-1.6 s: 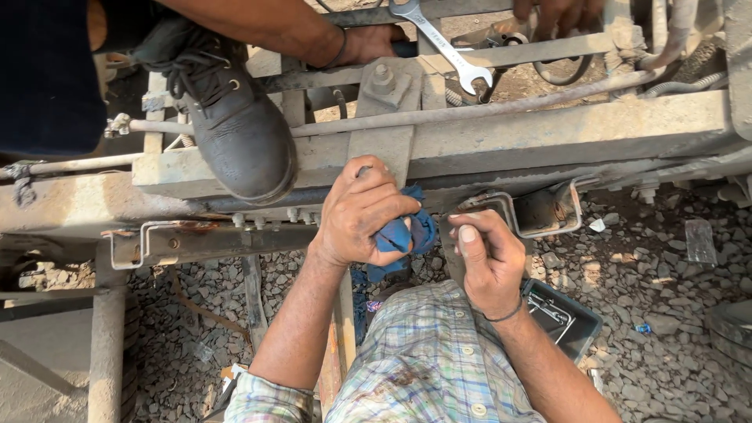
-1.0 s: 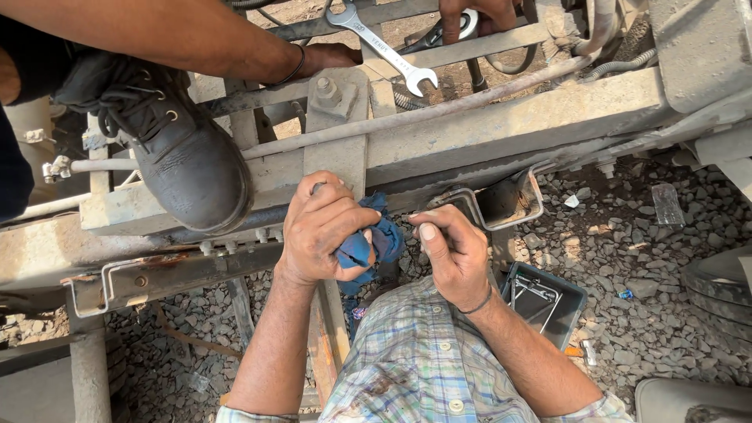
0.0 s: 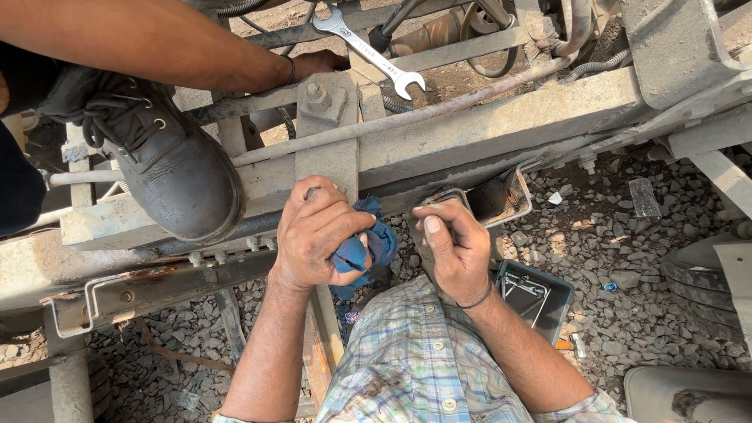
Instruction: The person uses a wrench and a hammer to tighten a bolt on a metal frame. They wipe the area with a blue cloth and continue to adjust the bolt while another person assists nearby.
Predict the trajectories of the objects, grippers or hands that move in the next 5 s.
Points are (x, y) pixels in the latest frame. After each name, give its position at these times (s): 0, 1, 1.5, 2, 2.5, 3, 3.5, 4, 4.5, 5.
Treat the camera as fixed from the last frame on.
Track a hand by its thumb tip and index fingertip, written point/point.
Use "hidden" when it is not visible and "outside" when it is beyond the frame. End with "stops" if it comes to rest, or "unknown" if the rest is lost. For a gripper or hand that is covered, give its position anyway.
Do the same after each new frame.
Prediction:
blue cloth: (364, 248) (367, 246) (365, 247) (365, 248) (451, 316) (433, 326) (391, 314) (383, 326) (409, 338) (465, 339)
ratchet wrench with socket extension: (402, 14) (402, 14) (444, 14) (486, 13) (575, 302) (531, 289) (491, 295) (467, 289) (489, 276) (517, 271)
left hand: (360, 235)/(368, 223) (366, 242)/(371, 226) (362, 242)/(369, 226) (361, 239)/(366, 224) (491, 317)/(507, 256) (466, 317)/(476, 296) (417, 295)/(430, 265) (410, 308)/(416, 281) (430, 321)/(428, 290) (503, 299)/(490, 273)
right hand: (431, 220)/(420, 214) (475, 192)/(462, 185) unknown

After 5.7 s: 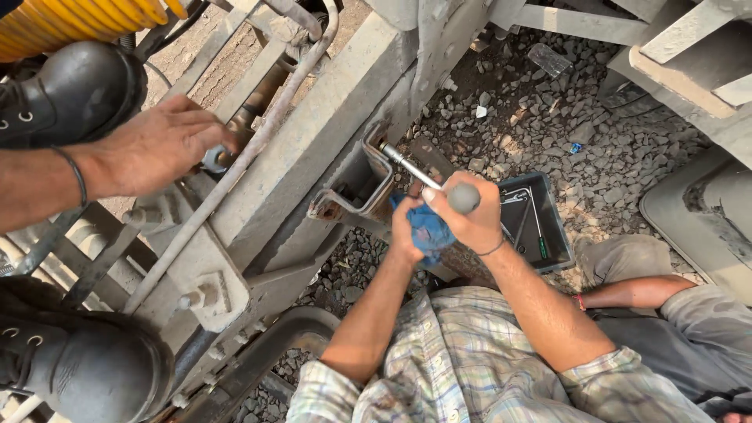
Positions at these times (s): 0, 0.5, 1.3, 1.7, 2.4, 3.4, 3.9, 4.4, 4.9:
blue cloth: (428, 229) (437, 221) (436, 217) (433, 211) (429, 212) (425, 197) (416, 220) (435, 217) (426, 217)
ratchet wrench with socket extension: (447, 195) (475, 182) (480, 185) (484, 171) (486, 185) (429, 235) (462, 214) (479, 183) (476, 213)
left hand: (420, 199)/(437, 186) (425, 168)/(427, 186) (431, 161)/(428, 177) (426, 166)/(426, 181) (426, 161)/(436, 170) (421, 151)/(419, 176) (431, 165)/(427, 187) (428, 172)/(439, 185) (431, 167)/(432, 183)
right hand: (431, 192)/(445, 202) (484, 129)/(490, 142) (510, 91)/(516, 116) (510, 65)/(518, 87) (499, 125)/(503, 139) (400, 237)/(421, 241) (439, 190)/(461, 194) (494, 111)/(504, 120) (447, 181)/(468, 187)

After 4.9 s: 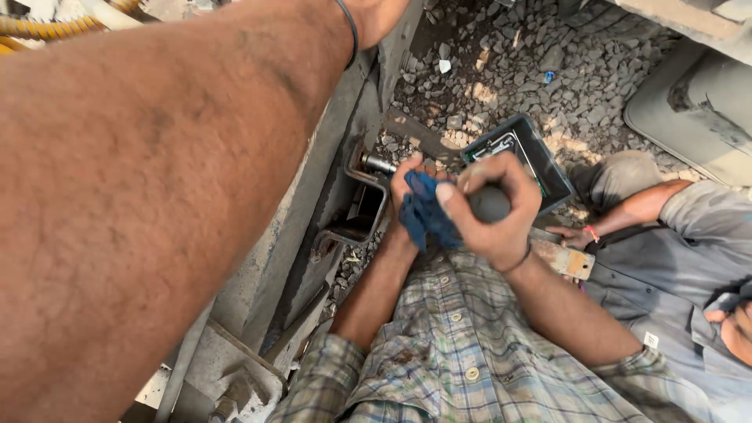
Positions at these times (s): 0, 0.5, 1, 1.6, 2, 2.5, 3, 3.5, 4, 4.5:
blue cloth: (425, 210) (435, 208) (417, 200) (420, 201) (416, 193) (401, 173) (406, 174) (408, 182) (412, 208) (421, 208)
ratchet wrench with socket extension: (479, 200) (476, 154) (457, 230) (473, 163) (464, 169) (437, 204) (435, 218) (443, 212) (468, 184) (484, 167)
left hand: (416, 156)/(422, 173) (415, 160)/(424, 178) (410, 157)/(414, 177) (400, 153)/(412, 168) (399, 143)/(411, 158) (402, 144)/(412, 158) (403, 141)/(413, 158) (407, 146)/(426, 162) (412, 151)/(427, 165) (411, 149)/(412, 172)
right hand: (445, 185)/(469, 186) (465, 49)/(483, 60) (424, 222)/(443, 230) (485, 70)/(501, 76) (467, 90)/(484, 100) (409, 202)/(433, 207) (406, 217)/(432, 222) (412, 207)/(435, 212) (435, 166)/(460, 176) (453, 141)/(473, 153)

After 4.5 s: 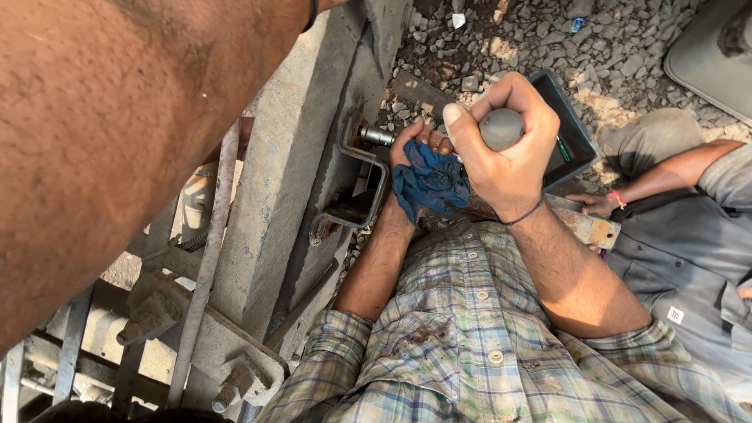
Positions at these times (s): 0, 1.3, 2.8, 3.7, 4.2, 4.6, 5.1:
blue cloth: (429, 180) (425, 175) (441, 163) (426, 181) (445, 154) (426, 220) (429, 215)
ratchet wrench with socket extension: (496, 134) (486, 137) (487, 116) (463, 191) (494, 119) (462, 184) (440, 186)
left hand: (417, 116)/(419, 142) (412, 123)/(429, 135) (416, 120)/(427, 138) (426, 115)/(425, 142) (415, 114)/(442, 122) (466, 187)/(467, 192) (448, 220)/(422, 190)
right hand: (457, 107)/(480, 120) (447, 114)/(472, 122) outside (399, 238)/(419, 247) (442, 25)/(473, 38) (430, 306)/(425, 283) (424, 185)/(428, 174)

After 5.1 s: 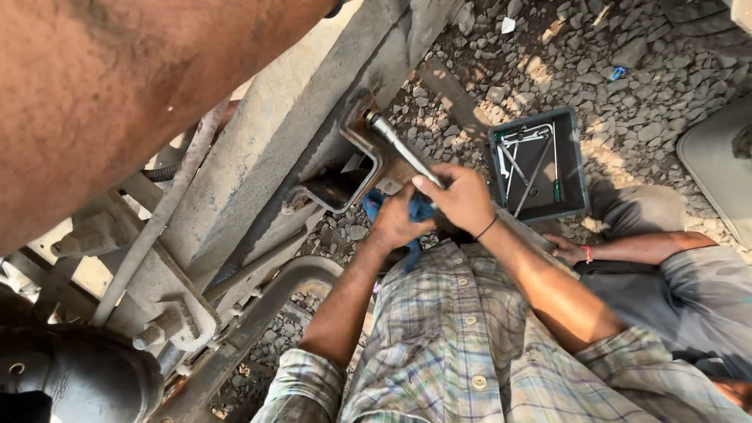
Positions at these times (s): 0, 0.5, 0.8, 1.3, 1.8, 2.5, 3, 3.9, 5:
blue cloth: (414, 211) (415, 214) (421, 236) (417, 246) (401, 266) (419, 240) (431, 226) (425, 225) (420, 236)
ratchet wrench with socket extension: (434, 188) (453, 170) (456, 176) (440, 197) (440, 197) (430, 177) (435, 169) (454, 178) (444, 177)
left hand: (430, 223)/(416, 185) (415, 204)/(428, 180) (455, 228)/(454, 214) (445, 231)/(434, 224) (434, 245)/(430, 237) (452, 219)/(453, 197) (463, 195)/(468, 170) (457, 205)/(452, 203) (451, 224)/(455, 211)
right hand: (419, 183)/(426, 173) (434, 170)/(447, 159) (432, 169)/(447, 160) (415, 144)/(440, 151) (417, 163)/(428, 157) (417, 172)/(429, 158) (416, 163)/(431, 151) (413, 141)/(451, 147) (403, 155)/(440, 168)

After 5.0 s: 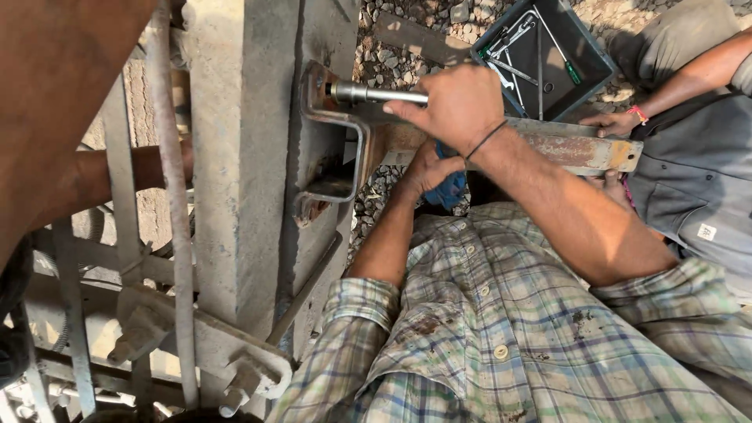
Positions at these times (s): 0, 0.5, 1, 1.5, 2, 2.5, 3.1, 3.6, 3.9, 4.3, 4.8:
blue cloth: (448, 187) (441, 200) (445, 198) (447, 192) (438, 184) (441, 188) (429, 204) (423, 215) (429, 207) (438, 194) (442, 191)
ratchet wrench with socket extension: (441, 115) (442, 124) (439, 117) (436, 116) (434, 114) (439, 120) (432, 131) (423, 121) (427, 99) (430, 114) (438, 120)
left hand: (473, 158)/(470, 143) (455, 168)/(446, 183) (465, 156)/(460, 132) (475, 153)/(465, 125) (469, 144)/(464, 133) (467, 146)/(460, 146) (441, 182)/(435, 192) (441, 174)/(436, 170) (463, 111)/(461, 93) (465, 142)/(464, 136) (466, 149)/(461, 153)
right hand: (387, 113)/(431, 107) (380, 96)/(422, 85) (385, 112)/(426, 109) (387, 110)/(431, 106) (376, 102)/(420, 96) (417, 56)/(432, 81) (407, 57)/(423, 75) (413, 81)/(428, 99) (422, 76)/(442, 94) (419, 70)/(435, 89) (416, 52)/(435, 68)

